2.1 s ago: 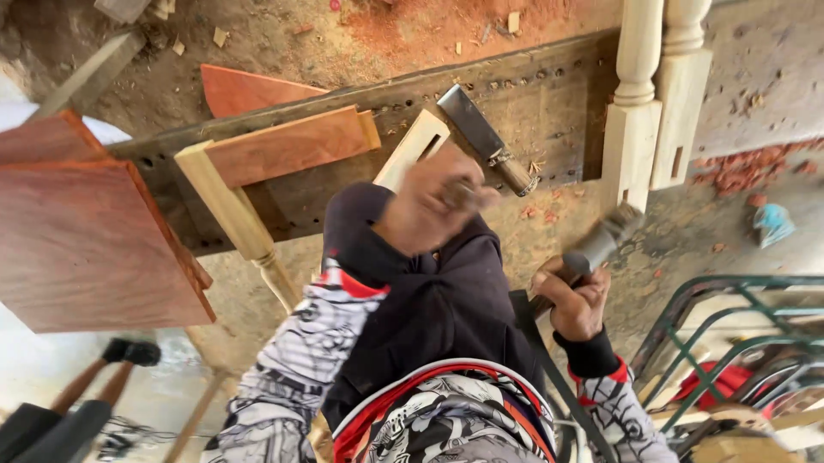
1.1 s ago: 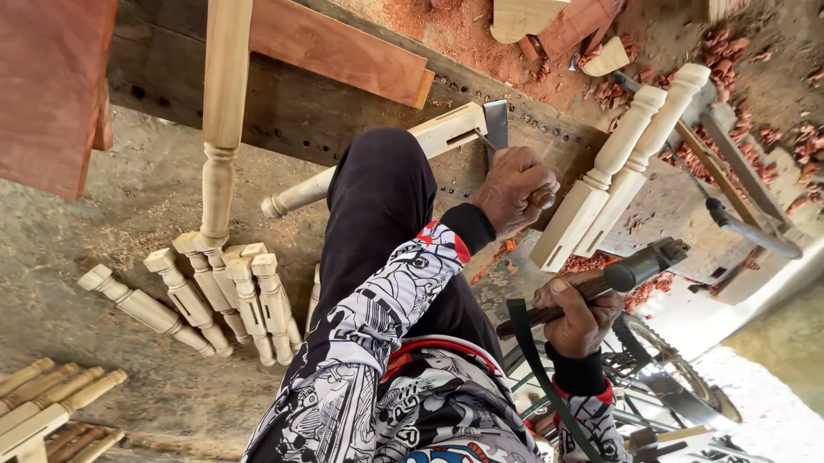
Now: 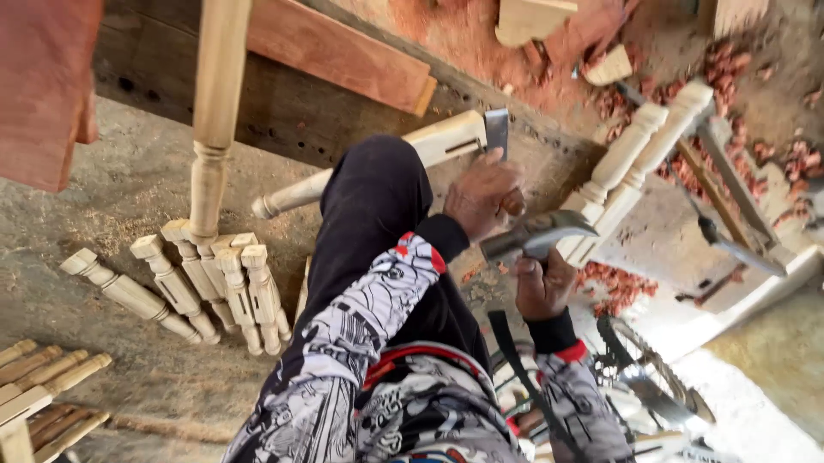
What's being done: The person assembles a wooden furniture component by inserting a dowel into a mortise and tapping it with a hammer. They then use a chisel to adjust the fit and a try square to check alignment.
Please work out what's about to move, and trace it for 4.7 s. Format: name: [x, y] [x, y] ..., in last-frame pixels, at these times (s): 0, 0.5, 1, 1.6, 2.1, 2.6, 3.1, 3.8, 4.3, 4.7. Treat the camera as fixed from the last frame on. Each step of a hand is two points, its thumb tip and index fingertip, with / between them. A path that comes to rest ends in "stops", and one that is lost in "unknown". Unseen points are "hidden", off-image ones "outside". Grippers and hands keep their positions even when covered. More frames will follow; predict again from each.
claw hammer: [538, 251] [508, 274] [503, 291] [495, 258] [506, 224] [489, 228] [503, 209] [492, 264] [493, 268] [512, 285]
narrow chisel with orange-brown handle: [502, 186] [473, 204] [483, 193] [486, 177] [495, 154] [498, 150] [516, 149] [497, 166] [505, 178] [504, 189]
left hand: [509, 193]/[517, 182] [476, 221]/[482, 211] [492, 211]/[495, 201] [493, 204]/[495, 191] [496, 189]/[494, 169] [506, 180]/[502, 165] [508, 170]/[512, 169] [478, 209]/[484, 204] [492, 220]/[497, 211] [495, 215]/[504, 208]
right hand: [523, 246]/[518, 253] [510, 283]/[488, 288] [505, 301]/[482, 300] [494, 269]/[483, 283] [508, 240]/[510, 251] [492, 239]/[497, 251] [505, 223]/[499, 227] [489, 276]/[486, 284] [490, 282]/[491, 289] [507, 292]/[506, 288]

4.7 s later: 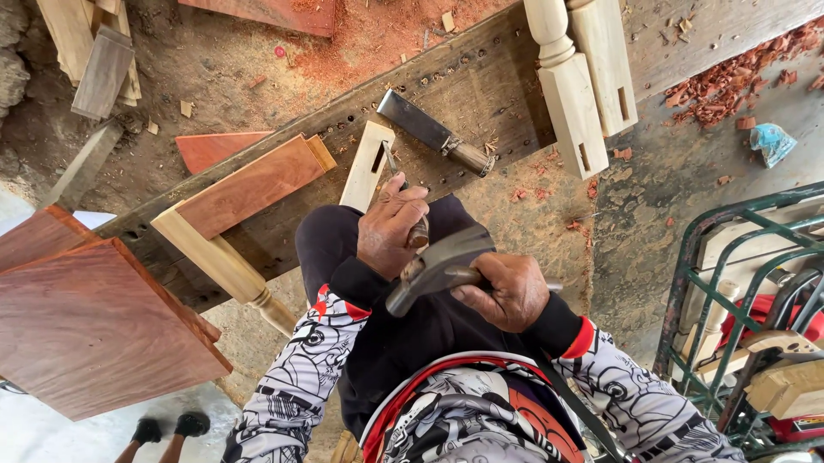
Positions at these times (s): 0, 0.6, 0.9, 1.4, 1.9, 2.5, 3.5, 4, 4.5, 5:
claw hammer: [466, 274] [476, 251] [481, 251] [491, 247] [492, 253] [479, 261] [482, 256] [478, 246] [524, 241] [546, 246]
narrow chisel with orange-brown handle: [407, 195] [408, 198] [409, 190] [418, 185] [420, 188] [410, 186] [412, 187] [409, 192] [377, 211] [374, 215]
left hand: [422, 219]/[422, 209] [421, 212]/[423, 198] [423, 209]/[423, 197] [440, 208]/[438, 193] [443, 207]/[439, 191] [428, 200]/[425, 190] [428, 200]/[426, 191] [422, 194]/[418, 182] [391, 219]/[391, 209] [396, 219]/[383, 215]
right hand: [456, 291]/[472, 276] [472, 266]/[489, 251] [477, 272]/[491, 254] [487, 266]/[497, 252] [487, 259]/[497, 244] [472, 275]/[483, 260] [471, 254]/[486, 246] [467, 243]/[487, 233] [515, 251]/[520, 259] [541, 254]/[539, 266]

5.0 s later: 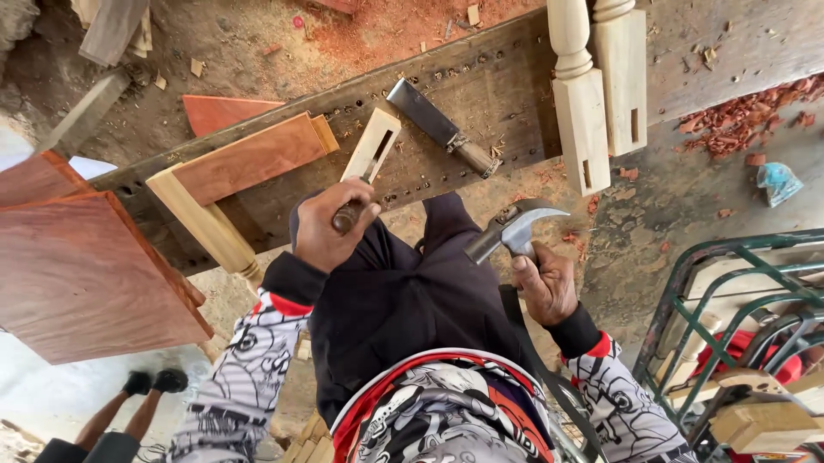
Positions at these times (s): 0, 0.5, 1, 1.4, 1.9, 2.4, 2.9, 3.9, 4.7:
claw hammer: [525, 252] [524, 240] [510, 168] [510, 60] [465, 97] [501, 93] [495, 58] [483, 47] [542, 163]
narrow chisel with orange-brown handle: [355, 199] [398, 79] [423, 74] [430, 63] [425, 72] [410, 37] [430, 71] [429, 59] [518, 146]
left hand: [377, 206]/[364, 200] [442, 90]/[404, 65] [460, 96]/[435, 87] [460, 90]/[441, 81] [450, 91]/[444, 77] [444, 52]/[427, 54] [447, 86]/[434, 82] [448, 71]/[432, 66] [557, 244]/[559, 221]
right hand: [518, 259]/[517, 271] [521, 248]/[511, 258] [510, 176]/[501, 187] [519, 42]/[508, 77] [467, 74]/[466, 110] [512, 87]/[492, 131] [500, 51]/[491, 93] [502, 45]/[491, 93] [592, 151]/[564, 144]

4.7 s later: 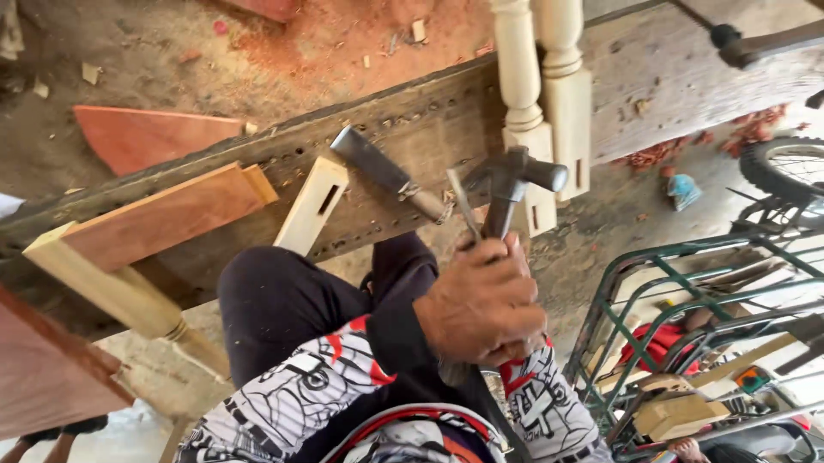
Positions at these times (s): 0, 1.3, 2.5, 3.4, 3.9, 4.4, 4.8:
claw hammer: [496, 231] [494, 150] [444, 126] stops
narrow chisel with orange-brown handle: [476, 238] hidden [503, 136] [511, 206] [354, 181] [373, 164] [383, 182]
pale turned wooden leg with mortises: [296, 238] [305, 266] [306, 261] [343, 240] [344, 258] [327, 244] [312, 237]
left hand: [519, 339]/[522, 326] [344, 243]/[301, 210] [341, 243]/[299, 213] [357, 228]/[337, 202] [360, 254]/[346, 237] [353, 227]/[323, 211] [319, 209]/[245, 181]
right hand: [540, 215]/[513, 202] [473, 169]/[510, 128] [493, 134]/[501, 131] [505, 214]/[500, 200] [356, 189]/[350, 182] [361, 153]/[354, 148] [362, 168]/[359, 169]

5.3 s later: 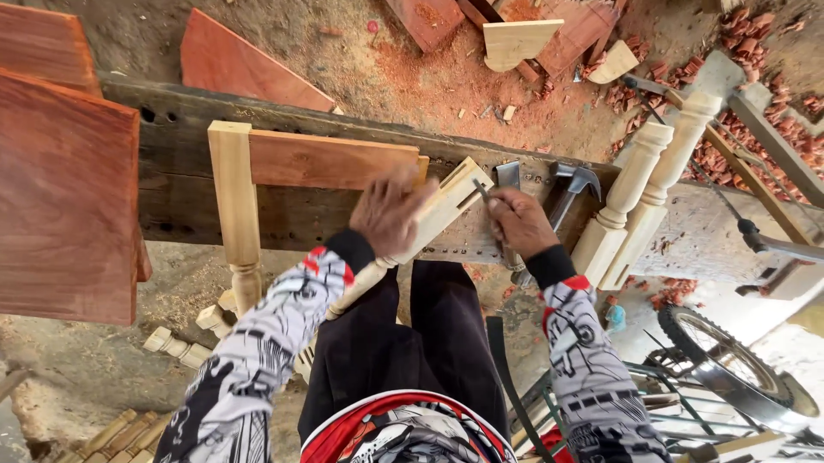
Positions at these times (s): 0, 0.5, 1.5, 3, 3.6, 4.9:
narrow chisel with orange-brown handle: [497, 219] [503, 252] [512, 250] [456, 217] [453, 207] [476, 232]
pale leg joined to reddish rail: [299, 159] [299, 159] [299, 159] [285, 166] [284, 168] [285, 157]
left hand: [410, 222]/[433, 182] [423, 254]/[411, 216] [426, 253]/[415, 220] [380, 202]/[400, 161] [376, 203]/[399, 164] [382, 184]/[397, 141]
right hand: [491, 206]/[484, 210] [485, 212]/[482, 212] [488, 214]/[484, 205] [458, 213]/[443, 208] [456, 206]/[440, 201] [461, 210]/[448, 208]

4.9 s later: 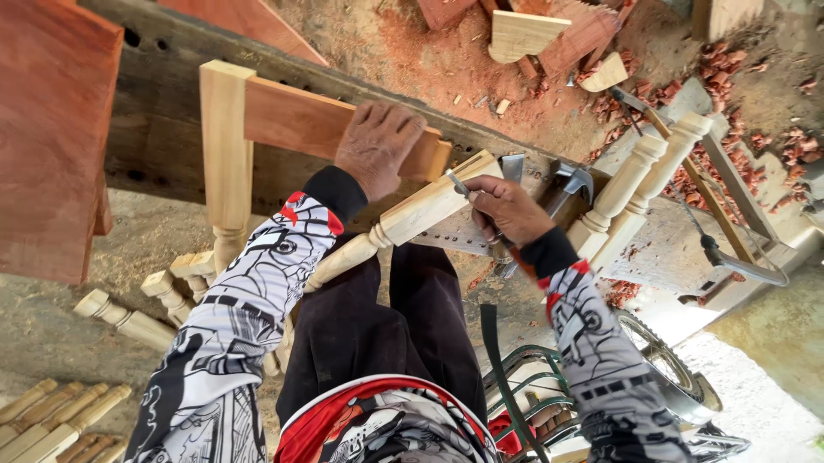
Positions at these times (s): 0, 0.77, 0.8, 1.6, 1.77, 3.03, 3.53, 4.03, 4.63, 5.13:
narrow chisel with orange-brown handle: [492, 224] [516, 273] [530, 274] [596, 241] [602, 236] [626, 257] stops
pale leg joined to reddish rail: [299, 122] [276, 120] [273, 118] [278, 111] [277, 106] [296, 138] [319, 150] [326, 159] [318, 157] [308, 147]
wooden frame saw: [706, 193] [706, 193] [706, 193] [706, 193] [706, 193] [706, 193] hidden hidden [632, 159] [613, 187]
left hand: [397, 164]/[420, 121] [386, 160]/[399, 100] [386, 161]/[399, 99] [396, 169]/[415, 104] [400, 167]/[417, 101] [427, 180]/[423, 115] [435, 185]/[425, 119] [457, 185]/[446, 122] [457, 130]/[440, 132] [453, 122]/[436, 122]
right hand: [473, 200]/[459, 196] [509, 270]/[506, 256] [515, 276]/[515, 260] [571, 244]/[587, 239] [574, 242]/[596, 236] unknown

